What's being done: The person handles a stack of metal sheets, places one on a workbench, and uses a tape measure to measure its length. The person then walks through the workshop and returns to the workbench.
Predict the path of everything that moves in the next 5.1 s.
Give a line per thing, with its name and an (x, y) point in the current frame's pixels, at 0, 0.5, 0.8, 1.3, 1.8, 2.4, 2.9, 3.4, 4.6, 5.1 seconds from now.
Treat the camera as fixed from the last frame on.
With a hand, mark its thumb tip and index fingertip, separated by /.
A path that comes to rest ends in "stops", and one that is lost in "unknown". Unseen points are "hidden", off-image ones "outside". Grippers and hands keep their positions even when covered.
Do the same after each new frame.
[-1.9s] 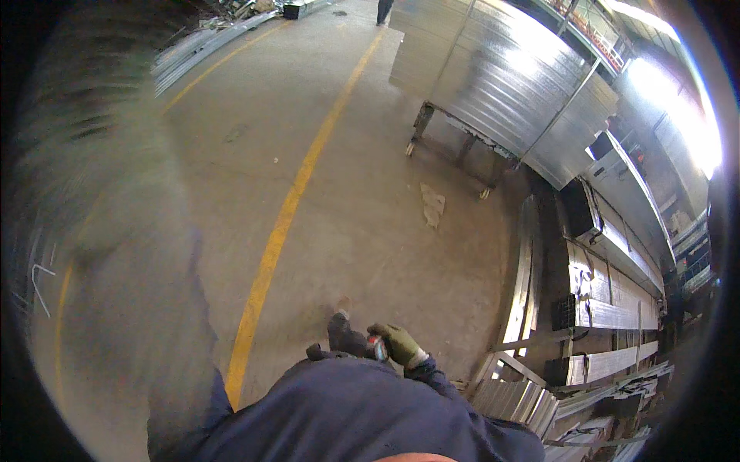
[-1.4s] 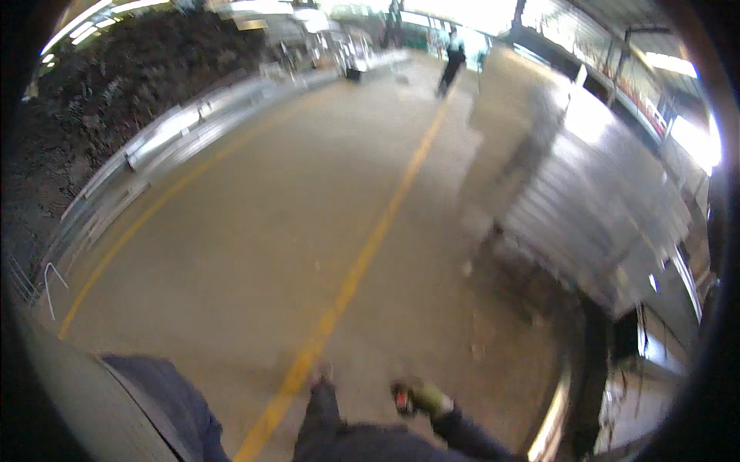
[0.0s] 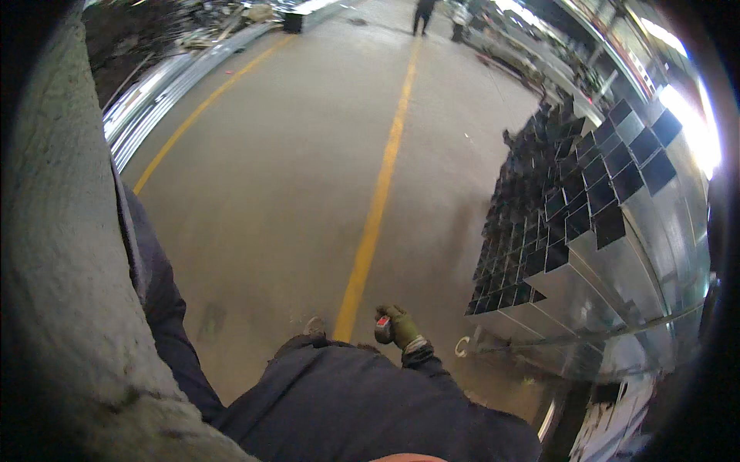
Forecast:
red and black tape measure: (383, 329) (410, 220) (427, 165) (439, 122) (462, 104) (489, 97) (507, 97) (526, 99) (558, 107) (567, 113)
left hand: (203, 164)/(171, 85) (372, 74)/(376, 53) (342, 167)/(338, 167) (418, 87)/(415, 86) (418, 97)/(412, 99) (459, 88)/(455, 89) (473, 91)/(470, 92) (488, 96)/(484, 98) (538, 103)/(535, 104) (547, 106)/(545, 106)
right hand: (383, 313)/(380, 304) (414, 208)/(410, 205) (423, 156)/(420, 153) (441, 116)/(435, 118) (464, 98)/(460, 102) (493, 94)/(489, 98) (510, 95)/(506, 97) (527, 97)/(525, 99) (560, 106)/(557, 108) (568, 111)/(566, 114)

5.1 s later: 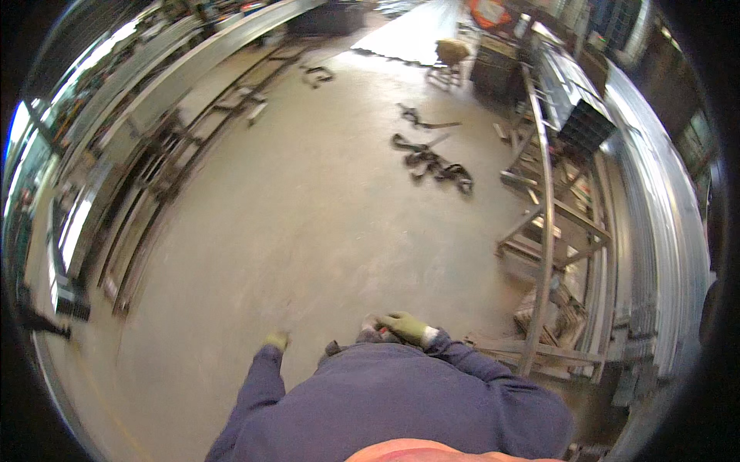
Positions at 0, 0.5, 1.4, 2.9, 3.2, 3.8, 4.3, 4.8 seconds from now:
red and black tape measure: (387, 334) (365, 214) (361, 91) (375, 24) (378, 20) (387, 15) stops
left hand: (289, 335)/(287, 337) (286, 272)/(283, 280) (297, 168)/(292, 177) (338, 45)/(333, 50) (345, 31)/(342, 36) (352, 37)/(352, 40) (354, 32)/(354, 35) (376, 16)/(376, 20)
right hand: (376, 321)/(377, 325) (355, 197)/(355, 206) (356, 85)/(354, 91) (374, 21)/(371, 23) (378, 17)/(375, 20) (386, 13)/(385, 15) stops

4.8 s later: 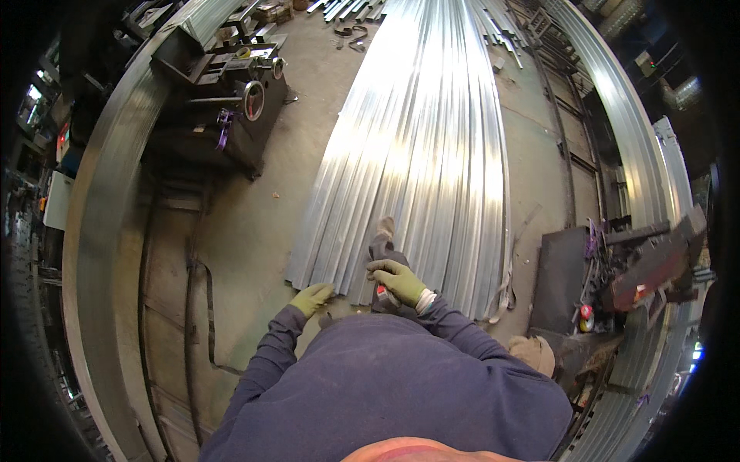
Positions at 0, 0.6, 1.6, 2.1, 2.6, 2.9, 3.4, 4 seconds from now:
red and black tape measure: (383, 292) (347, 94) (256, 54) (257, 29) stops
left hand: (330, 290)/(333, 286) (353, 118)/(351, 125) (254, 73)/(248, 71) (264, 56)/(258, 63) (253, 26)/(249, 31) outside/(220, 1) outside outside
right hand: (377, 272)/(370, 268) (378, 107)/(375, 108) (321, 45)/(320, 50) (309, 14)/(307, 19) outside outside outside unknown

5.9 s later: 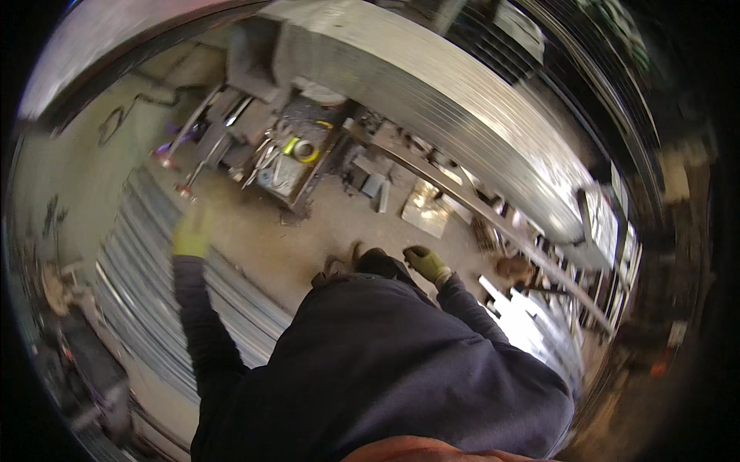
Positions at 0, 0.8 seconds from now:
left hand: (205, 224)/(204, 214) (304, 333)/(306, 332)
right hand: (406, 253)/(403, 252) (351, 227)/(353, 230)

